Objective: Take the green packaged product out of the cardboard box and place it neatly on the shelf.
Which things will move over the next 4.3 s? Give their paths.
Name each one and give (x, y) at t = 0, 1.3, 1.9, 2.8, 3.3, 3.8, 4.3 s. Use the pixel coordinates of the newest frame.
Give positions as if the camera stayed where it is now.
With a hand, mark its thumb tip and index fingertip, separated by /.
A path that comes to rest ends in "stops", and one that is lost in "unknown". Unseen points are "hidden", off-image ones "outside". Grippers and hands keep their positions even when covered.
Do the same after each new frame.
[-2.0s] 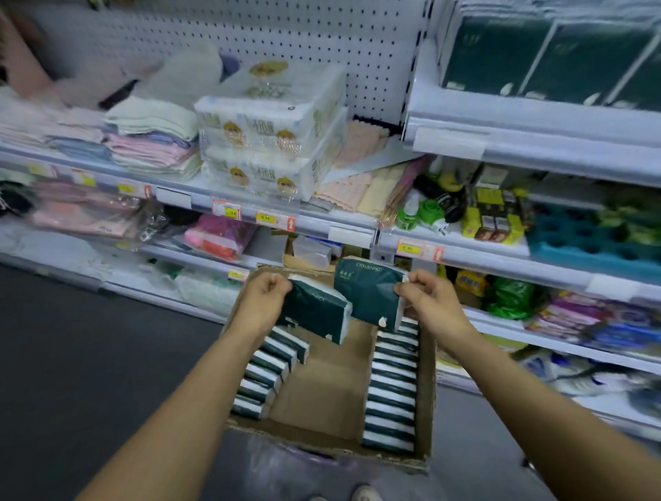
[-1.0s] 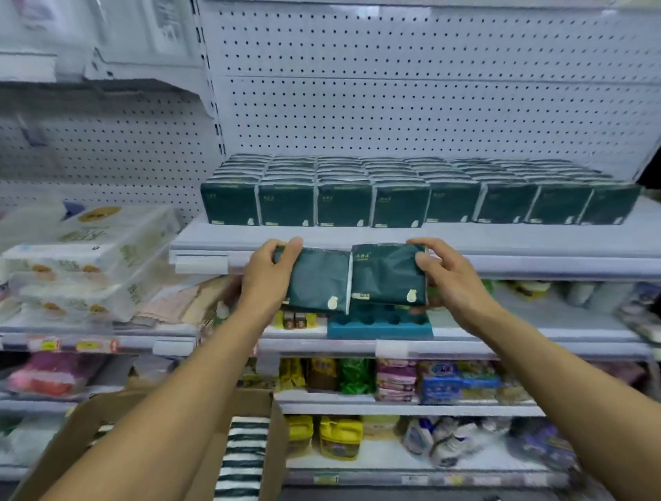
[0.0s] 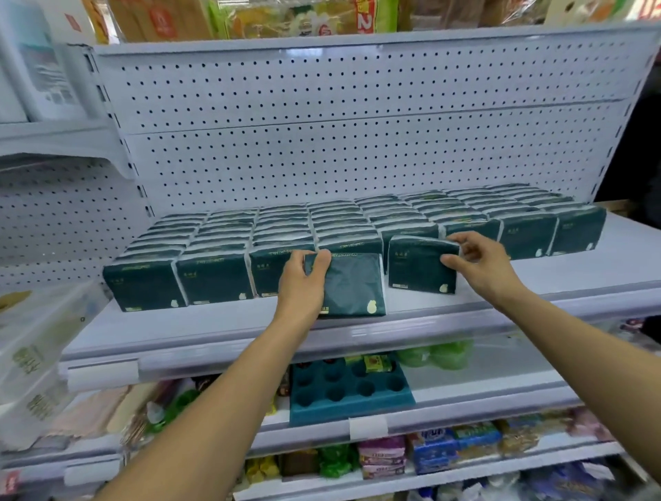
green tissue pack: (347, 284) (414, 257) (408, 256) stops
green tissue pack: (422, 264) (496, 260) (474, 250) (481, 244) stops
left hand: (324, 246)/(321, 265) (427, 272)/(421, 222) (417, 276)/(421, 228) (429, 297)/(402, 263) outside/(135, 492) outside outside
right hand: (443, 257)/(446, 242) (504, 262)/(503, 235) (480, 266)/(472, 229) (468, 285)/(461, 246) outside/(203, 450) outside outside

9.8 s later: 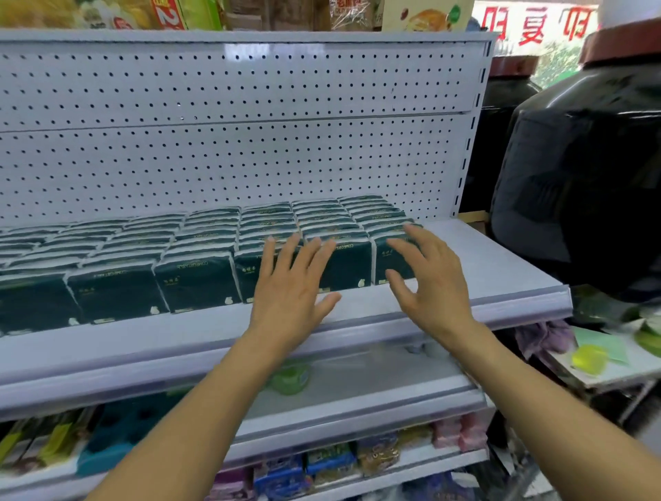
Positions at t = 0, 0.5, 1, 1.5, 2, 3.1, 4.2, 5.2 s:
left hand: (337, 290)/(324, 242) outside/(119, 450) outside outside outside outside outside outside
right hand: (391, 271)/(392, 241) (196, 492)/(200, 431) outside outside outside outside outside outside

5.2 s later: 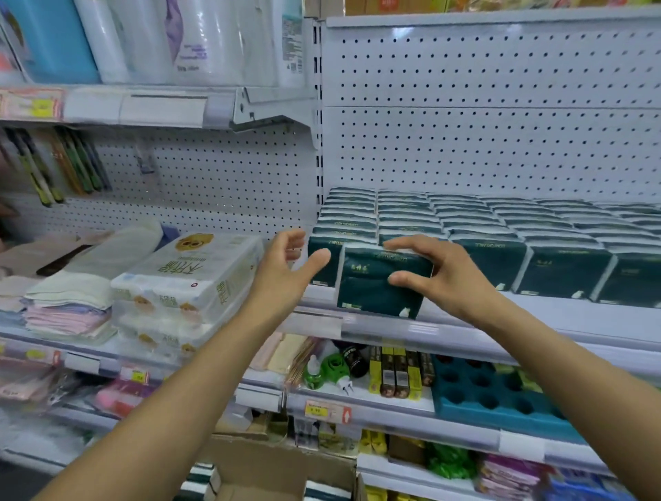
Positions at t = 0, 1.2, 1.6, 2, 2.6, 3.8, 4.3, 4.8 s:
green tissue pack: (382, 282) (411, 266) stops
green tissue pack: (202, 475) (202, 475) (202, 475) (202, 475) (197, 472) (266, 428) (398, 348) (507, 277)
green tissue pack: (195, 491) (195, 491) (195, 491) (195, 491) (193, 493) (191, 456) (310, 376) (390, 319)
left hand: (325, 250)/(309, 232) (341, 266)/(323, 220) (233, 382)/(226, 339) outside/(141, 460) outside/(187, 465) (182, 441)/(181, 431) (303, 346)/(309, 342) (381, 289)/(387, 282)
right hand: (388, 277)/(382, 248) (391, 268)/(397, 232) (276, 378)/(281, 344) (184, 500)/(200, 474) (207, 475)/(208, 476) (283, 422)/(280, 423) (440, 336)/(433, 339) (561, 260)/(554, 263)

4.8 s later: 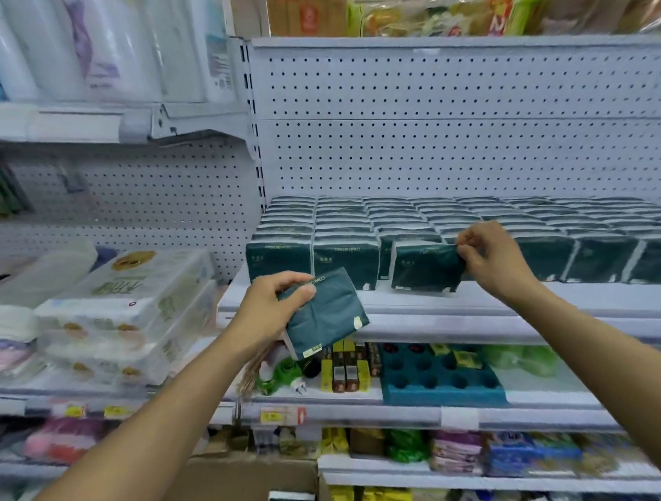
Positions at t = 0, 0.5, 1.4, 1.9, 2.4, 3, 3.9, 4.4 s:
green tissue pack: (427, 267) (415, 264) (416, 265) (412, 264) stops
green tissue pack: (323, 313) (356, 306) (488, 270) (475, 267) (486, 264) stops
left hand: (312, 286)/(317, 279) (347, 280)/(349, 273) (408, 284)/(424, 234) (400, 282)/(419, 235) (394, 343)/(384, 296) outside outside outside
right hand: (464, 247)/(459, 250) (444, 234)/(439, 226) (509, 263)/(513, 245) (487, 265)/(494, 243) (456, 335)/(458, 295) outside outside outside

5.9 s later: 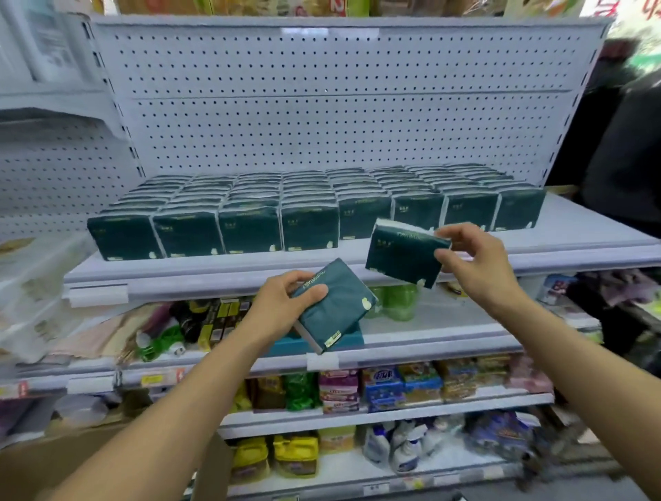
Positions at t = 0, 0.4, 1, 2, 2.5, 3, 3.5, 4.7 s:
green tissue pack: (407, 253) (384, 228) (367, 224) (362, 229) (361, 229) (361, 226) (361, 226) hidden
green tissue pack: (333, 305) (340, 257) (346, 239) (432, 219) (426, 217) (437, 216) hidden hidden
left hand: (326, 285)/(323, 278) (333, 244)/(332, 239) (341, 225)/(342, 225) (377, 231)/(377, 187) (381, 230)/(376, 184) (356, 293)/(331, 260) (169, 434)/(143, 399) outside
right hand: (437, 252)/(437, 238) (408, 220)/(403, 210) (387, 209)/(383, 199) (440, 218)/(449, 195) (433, 214)/(443, 193) (390, 275)/(386, 246) (210, 399)/(204, 363) outside

